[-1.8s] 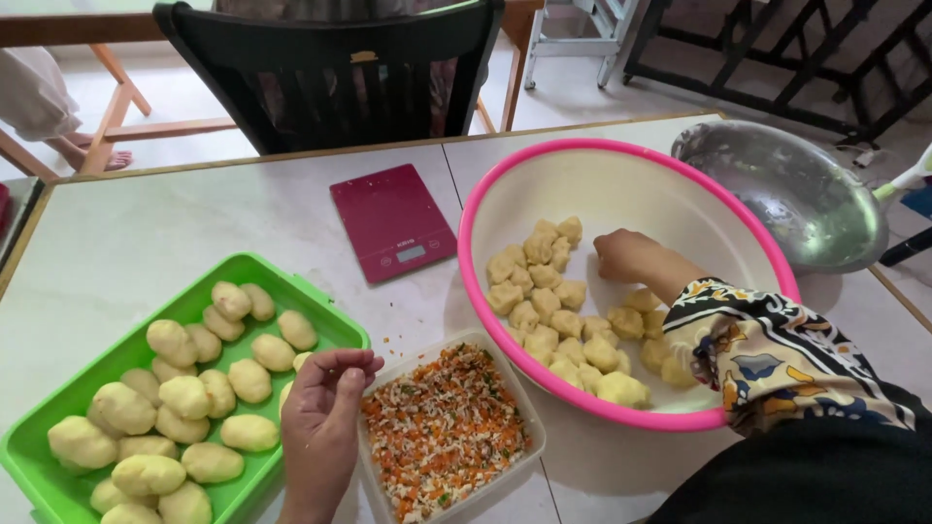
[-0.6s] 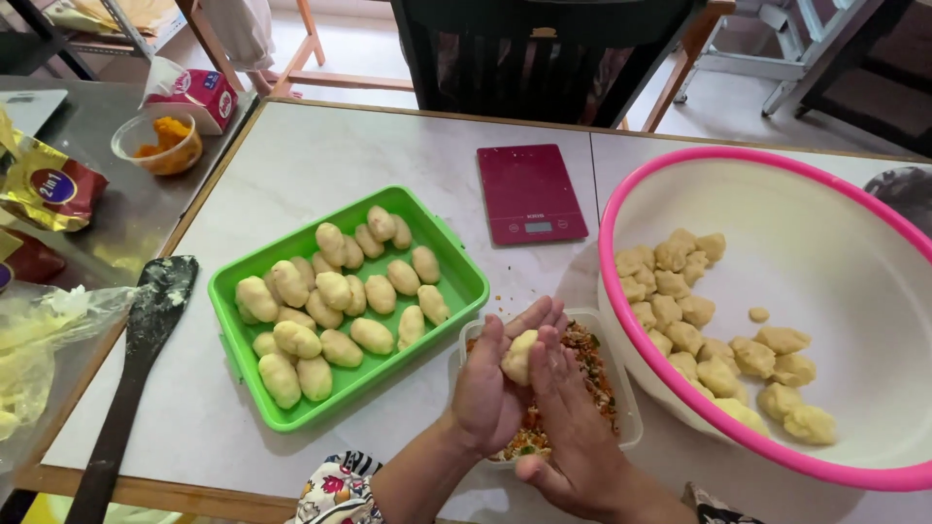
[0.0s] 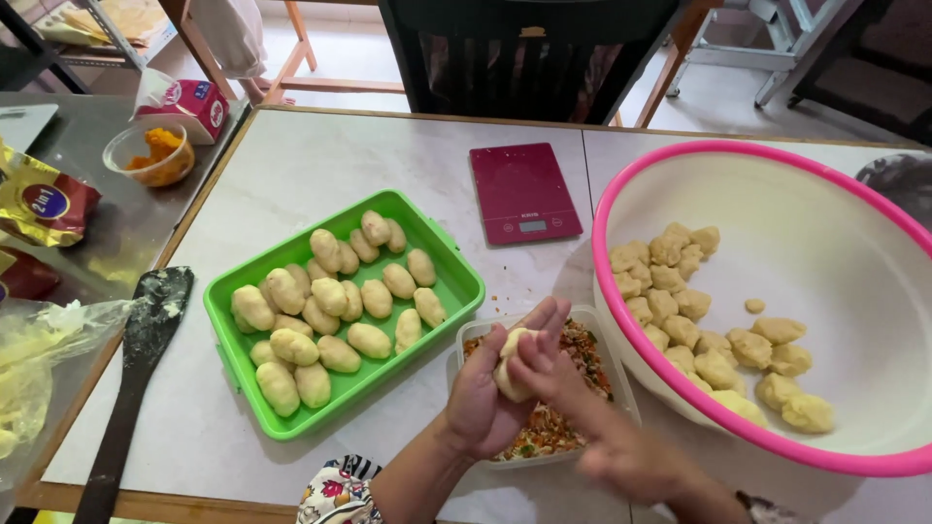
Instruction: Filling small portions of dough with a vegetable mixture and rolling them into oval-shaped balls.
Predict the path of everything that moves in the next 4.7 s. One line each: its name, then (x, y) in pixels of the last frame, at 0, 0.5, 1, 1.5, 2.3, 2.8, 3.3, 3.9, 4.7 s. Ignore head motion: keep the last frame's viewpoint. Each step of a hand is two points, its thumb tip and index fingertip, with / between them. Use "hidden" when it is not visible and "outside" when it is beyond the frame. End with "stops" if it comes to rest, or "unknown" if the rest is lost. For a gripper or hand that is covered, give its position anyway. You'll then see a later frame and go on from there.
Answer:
pale yellow dough portion: (515, 364) (544, 369) (537, 369) (534, 347) (533, 347) (526, 353) (505, 337) (486, 326) (483, 336)
left hand: (505, 324)/(553, 303) (503, 324)/(539, 329) (520, 334)/(551, 341) (524, 331)/(535, 317) (534, 340)/(553, 319) (530, 335)/(547, 343) (527, 342)/(526, 320) (487, 322)/(499, 298) (498, 319)/(506, 321)
right hand: (589, 466)/(513, 365) (563, 366)/(552, 347) (675, 340)/(663, 291) (744, 255)/(744, 270) (550, 366)/(543, 326) (542, 347)/(546, 343) (577, 379)/(556, 365) (513, 411)/(495, 413) (519, 391)/(523, 383)

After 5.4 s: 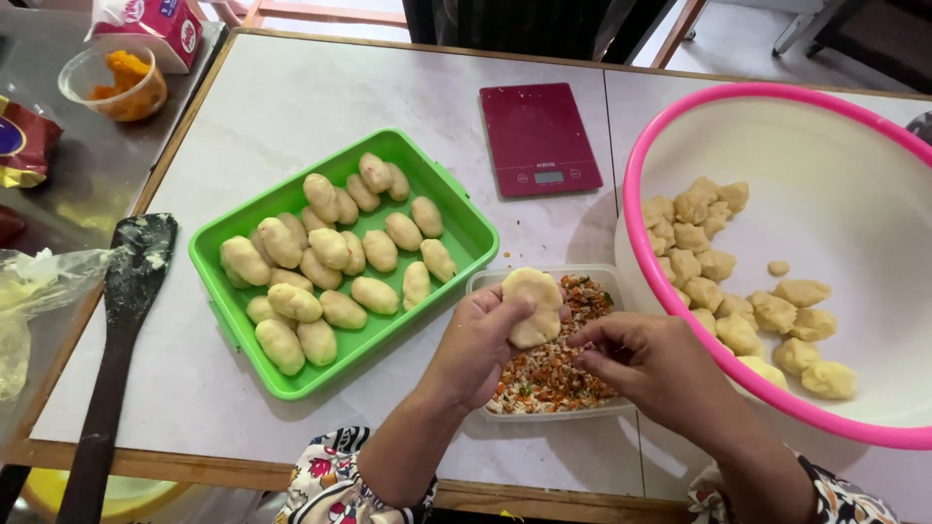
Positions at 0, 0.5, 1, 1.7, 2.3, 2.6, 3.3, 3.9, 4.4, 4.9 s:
pale yellow dough portion: (532, 306) (533, 303) (538, 310) (550, 315) (539, 303) (546, 308) (540, 295) (544, 306) (541, 316) (534, 293)
left hand: (537, 300)/(550, 294) (535, 295)/(552, 286) (535, 315)/(553, 295) (554, 325)/(571, 300) (540, 300)/(550, 276) (550, 305)/(560, 274) (551, 297)/(568, 280) (564, 307)/(571, 273) (553, 305)/(564, 266) (541, 290)/(551, 272)
right hand: (578, 360)/(571, 352) (582, 362)/(576, 350) (541, 315)/(533, 299) (564, 315)/(551, 314) (549, 353)/(576, 244) (547, 329)/(552, 285) (555, 309)/(552, 293) (561, 317)/(570, 284) (561, 322)/(557, 276) (551, 322)/(554, 290)

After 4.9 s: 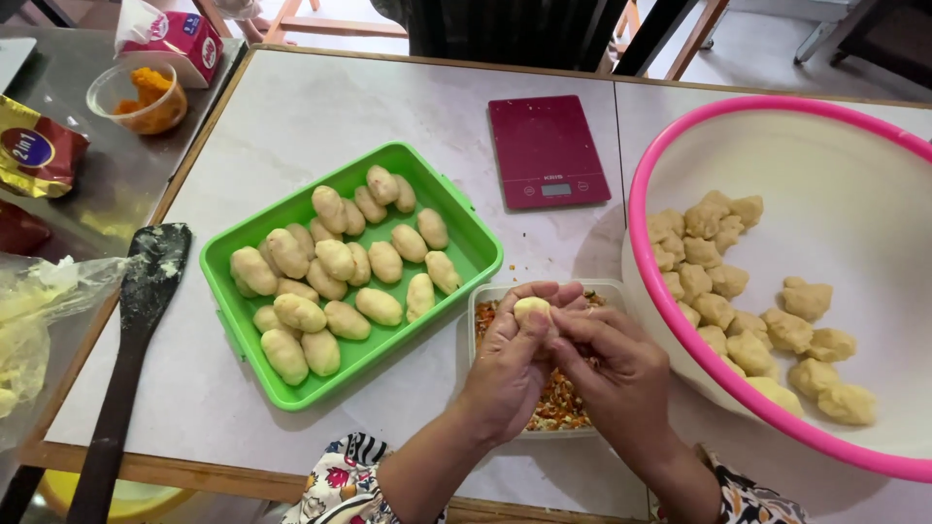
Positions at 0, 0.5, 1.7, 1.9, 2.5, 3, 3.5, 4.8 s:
pale yellow dough portion: (532, 313) (522, 325) (553, 323) (557, 321) (536, 342) (530, 348) (519, 355) (526, 334)
left hand: (538, 311)/(550, 292) (512, 298)/(527, 292) (559, 337)/(561, 289) (549, 323)/(566, 289) (554, 333)/(548, 266) (516, 299)/(566, 294) (485, 299)/(556, 285) (541, 324)/(519, 316)
right hand: (548, 343)/(551, 311) (530, 365)/(538, 322) (560, 354)/(557, 296) (551, 338)/(558, 305) (551, 359)/(541, 300) (533, 361)/(533, 356) (538, 383)/(529, 307) (536, 357)/(526, 334)

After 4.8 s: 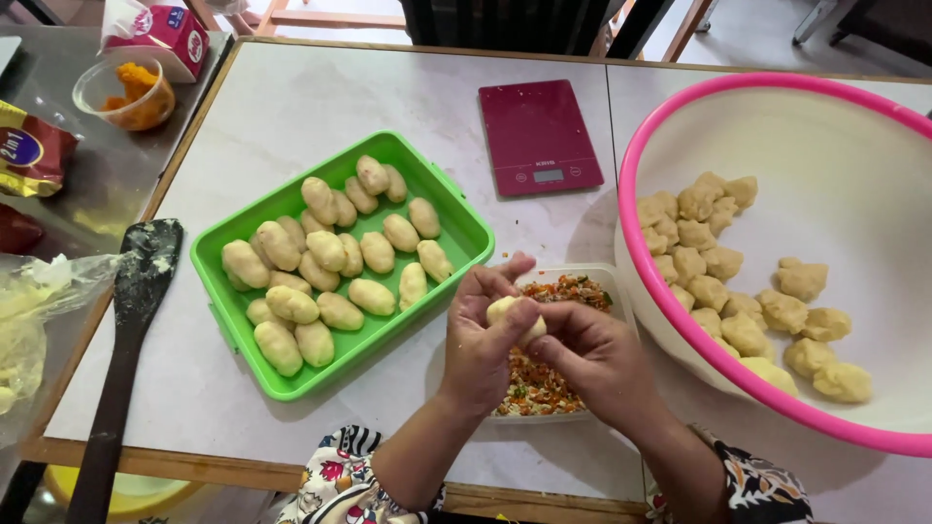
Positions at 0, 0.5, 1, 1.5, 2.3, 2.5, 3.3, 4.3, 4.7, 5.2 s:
pale yellow dough portion: (515, 317) (515, 312) (503, 332) (521, 320) (514, 331) (512, 319) (520, 338) (592, 365) (567, 386) (591, 379)
left hand: (530, 306)/(508, 300) (470, 274)/(514, 276) (495, 277)/(503, 293) (514, 295)/(525, 292) (486, 295)/(537, 275) (503, 287)/(523, 263) (472, 276)/(539, 279) (577, 403)/(594, 297) (540, 429)/(567, 295) (594, 498)/(566, 330)
right hand: (527, 340)/(516, 317) (520, 360)/(544, 305) (551, 377)/(578, 362) (536, 348)/(539, 319) (527, 353)/(529, 330) (543, 330)/(536, 316) (512, 394)/(521, 301) (555, 410)/(591, 313) (551, 509)/(595, 375) (700, 355)/(648, 226)

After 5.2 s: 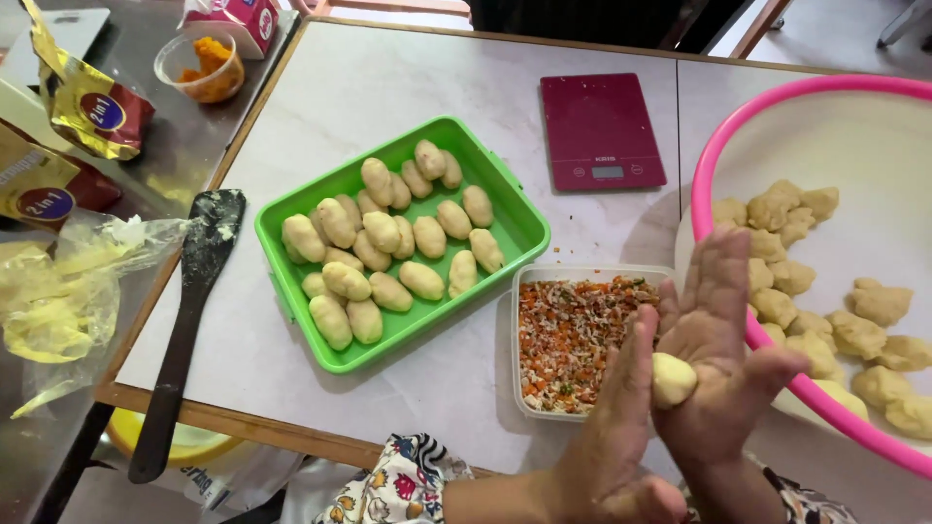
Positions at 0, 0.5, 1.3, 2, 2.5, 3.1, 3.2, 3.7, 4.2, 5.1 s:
pale yellow dough portion: (670, 378) (622, 389) (601, 368) (575, 347) (551, 325) (456, 233) (440, 200) (434, 197) stops
pale yellow dough portion: (791, 277) (791, 277) (791, 277) (791, 277) (791, 277) (791, 277) (791, 277) (791, 277) (793, 278) (592, 322)
left hand: (679, 498)/(642, 327) (599, 392)/(628, 269) (584, 336)/(641, 346) (577, 326)/(609, 302) (532, 289)/(552, 292) (466, 232)/(467, 209) (464, 205)/(432, 165) (483, 175)/(443, 160) (599, 256)/(578, 226) (550, 267)/(634, 276)
right hand: (804, 364)/(738, 227) (692, 440)/(686, 295) (582, 425)/(581, 319) (575, 378)/(591, 319) (693, 379)/(668, 311) (682, 370)/(653, 323) (651, 356)/(641, 328) outside (782, 286)/(811, 278) (625, 428)/(638, 310)

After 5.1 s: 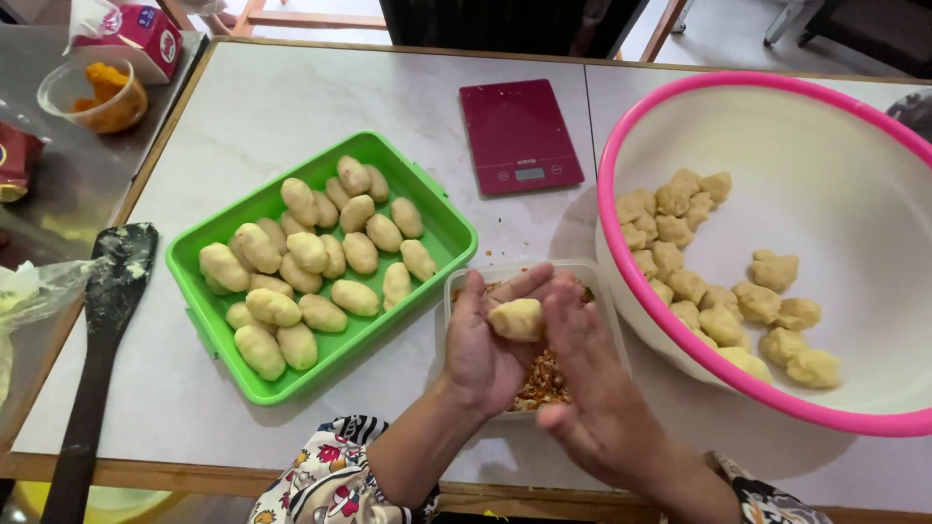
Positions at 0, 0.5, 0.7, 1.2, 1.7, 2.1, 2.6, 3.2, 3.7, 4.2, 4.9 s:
pale yellow dough portion: (517, 319) (496, 318) (492, 325) (528, 304) (471, 287) (483, 280) (491, 287) (513, 303) (515, 296) (501, 289) (513, 307)
left hand: (473, 270)/(552, 270) (486, 272)/(532, 242) (483, 280)/(543, 253) (515, 290)/(532, 267) (459, 260)/(470, 258) (497, 286)/(487, 262) (490, 279)/(488, 262) (506, 306)/(531, 283) (507, 298)/(519, 271) (487, 290)/(498, 262) (519, 309)/(538, 284)
right hand: (544, 419)/(548, 303) (542, 467)/(514, 320) (478, 504)/(490, 334) (540, 298)/(539, 278) (548, 345)/(532, 321) (549, 355)/(539, 356) (546, 356)/(550, 357) (527, 317)/(506, 282) (543, 298)/(520, 270) (553, 373)/(552, 368) (523, 309)/(511, 289)

